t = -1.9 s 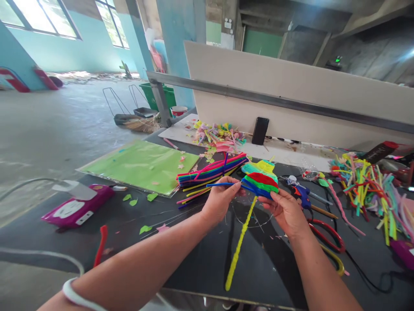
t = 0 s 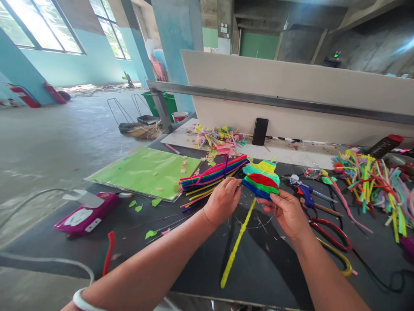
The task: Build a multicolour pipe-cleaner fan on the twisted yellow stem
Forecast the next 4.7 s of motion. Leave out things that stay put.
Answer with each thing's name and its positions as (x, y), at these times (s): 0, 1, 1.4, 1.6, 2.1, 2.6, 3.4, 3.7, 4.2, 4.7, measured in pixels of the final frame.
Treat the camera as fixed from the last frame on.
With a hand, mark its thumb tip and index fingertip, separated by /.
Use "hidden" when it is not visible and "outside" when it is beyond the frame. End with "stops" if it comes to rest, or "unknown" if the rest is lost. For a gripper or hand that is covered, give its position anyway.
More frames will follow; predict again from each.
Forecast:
left hand: (242, 191)/(247, 184) (241, 185)/(241, 183) (240, 187)/(240, 181) (243, 191)/(243, 181) (240, 194)/(241, 191) (245, 190)/(245, 188) (243, 189)/(245, 186) (240, 185)/(241, 185) (238, 183)/(238, 181) (240, 186)/(240, 185)
right hand: (270, 195)/(267, 190) (267, 196)/(264, 191) (267, 196)/(265, 190) (269, 195)/(266, 190) (267, 196)/(264, 192) (267, 201)/(263, 194) (271, 197)/(267, 192) (273, 198)/(268, 186) (272, 196)/(275, 197) (274, 195)/(276, 193)

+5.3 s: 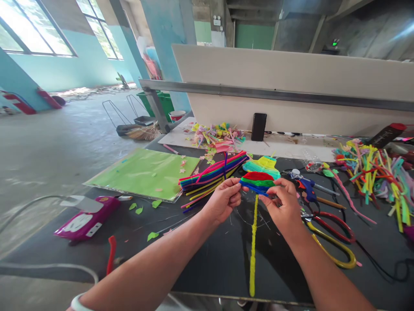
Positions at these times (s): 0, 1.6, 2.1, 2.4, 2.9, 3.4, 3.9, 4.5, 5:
multicolour pipe-cleaner fan with yellow stem: (257, 184) (261, 187) (258, 187) (256, 188) (254, 188) (253, 190) (250, 189) (250, 191) (253, 193)

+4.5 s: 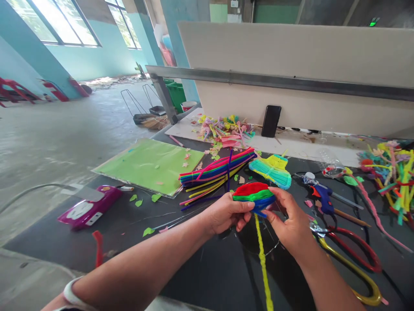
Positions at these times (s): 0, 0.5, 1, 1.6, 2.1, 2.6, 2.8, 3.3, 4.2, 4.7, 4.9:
multicolour pipe-cleaner fan with yellow stem: (254, 197) (257, 200) (255, 197) (256, 200) (257, 199) (258, 199) (257, 198) (256, 198) (262, 193) stops
left hand: (255, 205)/(257, 207) (258, 210)/(258, 212) (257, 205)/(252, 209) (261, 209)/(260, 210) (260, 208)/(259, 208) (260, 209)/(258, 213) (258, 208)/(258, 209) (258, 208)/(256, 212) (245, 184)/(251, 197) (250, 194)/(247, 197) (251, 199)/(250, 193)
right hand: (266, 210)/(269, 190) (266, 207)/(272, 186) (278, 199)/(276, 199) (273, 199)/(272, 206) (270, 200)/(269, 206) (280, 196)/(271, 204) (283, 194)/(274, 202) (273, 205)/(267, 196) (279, 197)/(275, 194) (279, 195)/(275, 199) (279, 196)/(275, 198)

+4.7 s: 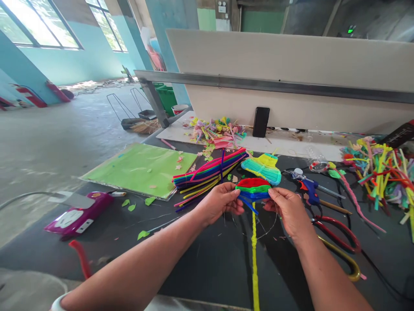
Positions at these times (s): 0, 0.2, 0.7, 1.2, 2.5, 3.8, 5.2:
multicolour pipe-cleaner fan with yellow stem: (253, 190) (252, 190) (250, 192) (247, 190) (253, 183) (252, 182) (258, 197)
left hand: (241, 191)/(240, 194) (243, 195)/(241, 190) (245, 196)/(244, 194) (244, 193)/(242, 193) (244, 202)/(248, 187) (240, 200)/(240, 200) (245, 211)/(251, 209)
right hand: (268, 190)/(265, 193) (268, 190)/(265, 193) (266, 191)/(262, 195) (262, 196)/(262, 194) (259, 203)/(255, 199) (254, 214)/(252, 201) (260, 207)/(259, 210)

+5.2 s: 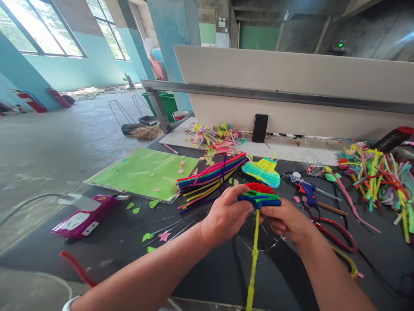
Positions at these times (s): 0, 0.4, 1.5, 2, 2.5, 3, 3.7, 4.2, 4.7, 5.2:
left hand: (248, 211)/(253, 209) (249, 212)/(255, 211) (258, 210)/(252, 183) (257, 209)/(254, 182) (252, 199)/(248, 178) (252, 200)/(244, 209) (254, 200)/(248, 206) (251, 197)/(245, 189) (245, 200)/(249, 201) (242, 202)/(256, 195)
right hand: (262, 207)/(261, 211) (261, 209)/(267, 217) (262, 210)/(269, 217) (262, 208)/(265, 216) (263, 205)/(263, 212) (262, 206)/(261, 210) (269, 204)/(266, 207) stops

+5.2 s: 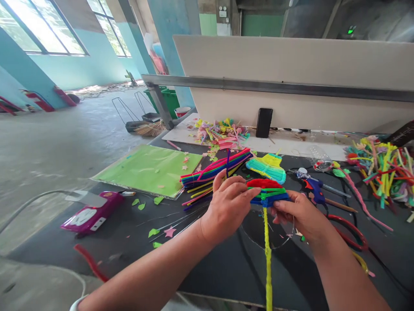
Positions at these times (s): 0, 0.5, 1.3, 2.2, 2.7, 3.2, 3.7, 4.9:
multicolour pipe-cleaner fan with yellow stem: (266, 194) (264, 195) (264, 195) (260, 197) (258, 197) (259, 196) (258, 194) (256, 201)
left hand: (248, 198)/(262, 191) (248, 204)/(258, 201) (255, 208)/(254, 208) (257, 207)/(260, 196) (257, 209)/(258, 192) (255, 208)/(259, 187) (253, 207)/(256, 188) (257, 211)/(263, 196)
right hand: (274, 203)/(273, 204) (273, 202)/(273, 204) (271, 203)/(270, 204) (269, 203)/(266, 199) (268, 204)/(265, 200) (272, 207)/(270, 190) (271, 203)/(274, 186) (265, 204)/(265, 209)

